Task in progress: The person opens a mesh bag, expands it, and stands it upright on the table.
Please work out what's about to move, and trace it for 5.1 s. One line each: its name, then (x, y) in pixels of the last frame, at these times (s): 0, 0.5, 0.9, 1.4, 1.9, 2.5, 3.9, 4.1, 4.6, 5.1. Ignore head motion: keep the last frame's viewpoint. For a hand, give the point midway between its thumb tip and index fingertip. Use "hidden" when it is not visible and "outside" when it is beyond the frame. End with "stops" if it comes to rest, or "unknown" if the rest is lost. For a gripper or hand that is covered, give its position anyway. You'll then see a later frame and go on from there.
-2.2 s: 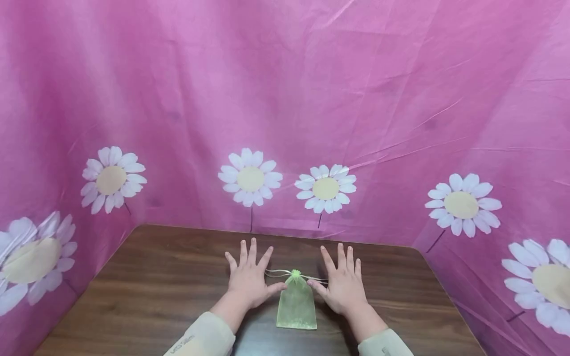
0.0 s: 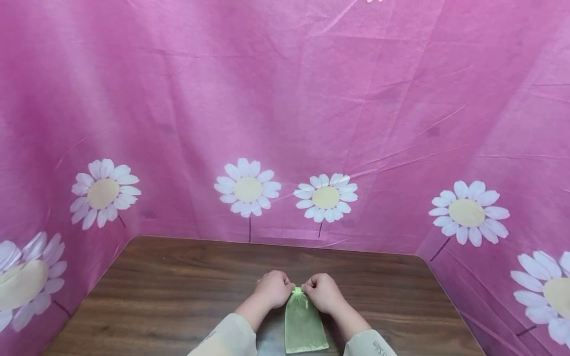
left hand: (297, 291) (293, 291) (297, 296) (298, 296) (300, 287) (296, 286) (291, 285) (294, 279) (297, 287) (291, 287)
right hand: (309, 293) (314, 299) (312, 302) (313, 297) (313, 292) (316, 289) (321, 291) stops

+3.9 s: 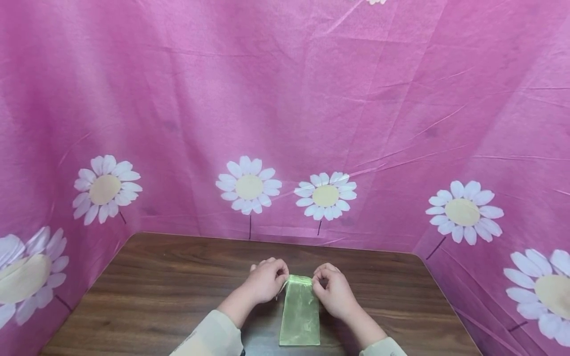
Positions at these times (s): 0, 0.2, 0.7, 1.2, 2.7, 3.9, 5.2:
right hand: (321, 287) (321, 286) (318, 287) (322, 288) (309, 288) (318, 298) (317, 280)

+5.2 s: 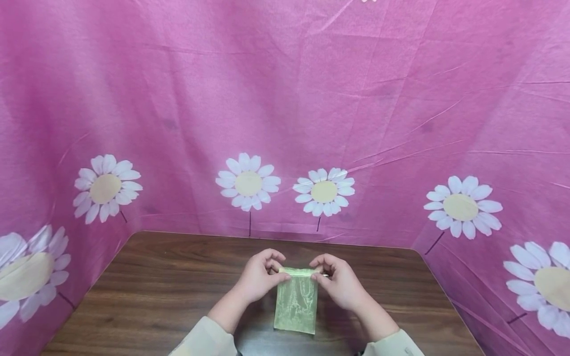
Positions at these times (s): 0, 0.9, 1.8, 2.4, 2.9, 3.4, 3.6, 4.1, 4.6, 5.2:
green mesh drawstring bag: (297, 302) (295, 295) (300, 289) (301, 287) (301, 282) (306, 283) (305, 282) (308, 282) (309, 281) (309, 276)
left hand: (293, 272) (294, 274) (293, 277) (292, 275) (292, 275) (294, 283) (295, 283) (296, 291) (291, 289) (296, 288)
right hand: (316, 275) (321, 268) (325, 265) (327, 268) (326, 278) (326, 279) (326, 280) (326, 289) (328, 287) (327, 285)

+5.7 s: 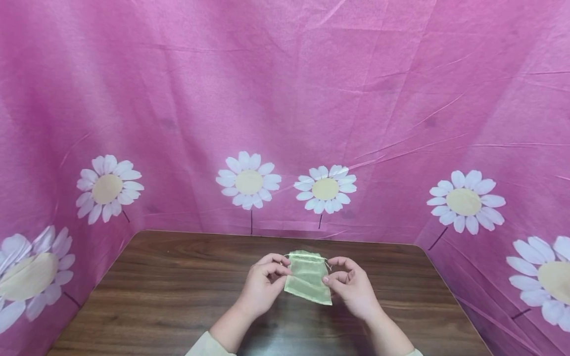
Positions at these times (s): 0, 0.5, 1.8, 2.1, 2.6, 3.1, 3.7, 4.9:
green mesh drawstring bag: (307, 277) (305, 276) (304, 291) (299, 294) (297, 287) (297, 291) (302, 299) (305, 292)
left hand: (296, 280) (293, 277) (298, 279) (296, 278) (300, 279) (312, 283) (314, 283) (304, 277)
right hand: (332, 275) (329, 282) (329, 281) (328, 275) (313, 278) (313, 281) (314, 285) (323, 282)

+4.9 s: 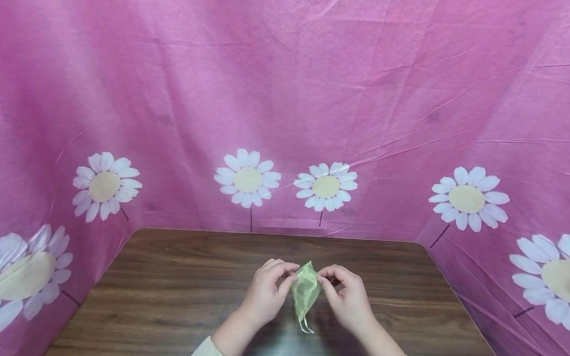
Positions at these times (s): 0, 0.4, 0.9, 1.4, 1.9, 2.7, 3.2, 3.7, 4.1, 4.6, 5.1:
green mesh drawstring bag: (305, 292) (303, 275) (305, 288) (301, 297) (306, 286) (315, 269) (306, 270) (302, 273) (306, 274) (302, 279) (301, 276)
left hand: (304, 277) (299, 277) (303, 283) (305, 284) (313, 294) (305, 284) (300, 284) (299, 289) (299, 284) (295, 288) (294, 283)
right hand: (323, 282) (325, 280) (324, 275) (316, 292) (323, 283) (322, 279) (325, 284) (322, 282) (322, 284) stops

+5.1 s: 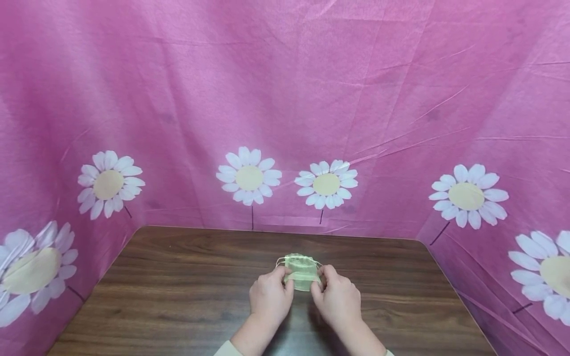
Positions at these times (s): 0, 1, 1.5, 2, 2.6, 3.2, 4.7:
green mesh drawstring bag: (302, 272) (303, 272) (302, 272) (302, 269) (301, 265) (299, 261) (307, 272)
right hand: (325, 283) (323, 279) (321, 280) (326, 279) (328, 286) (319, 288) (325, 261)

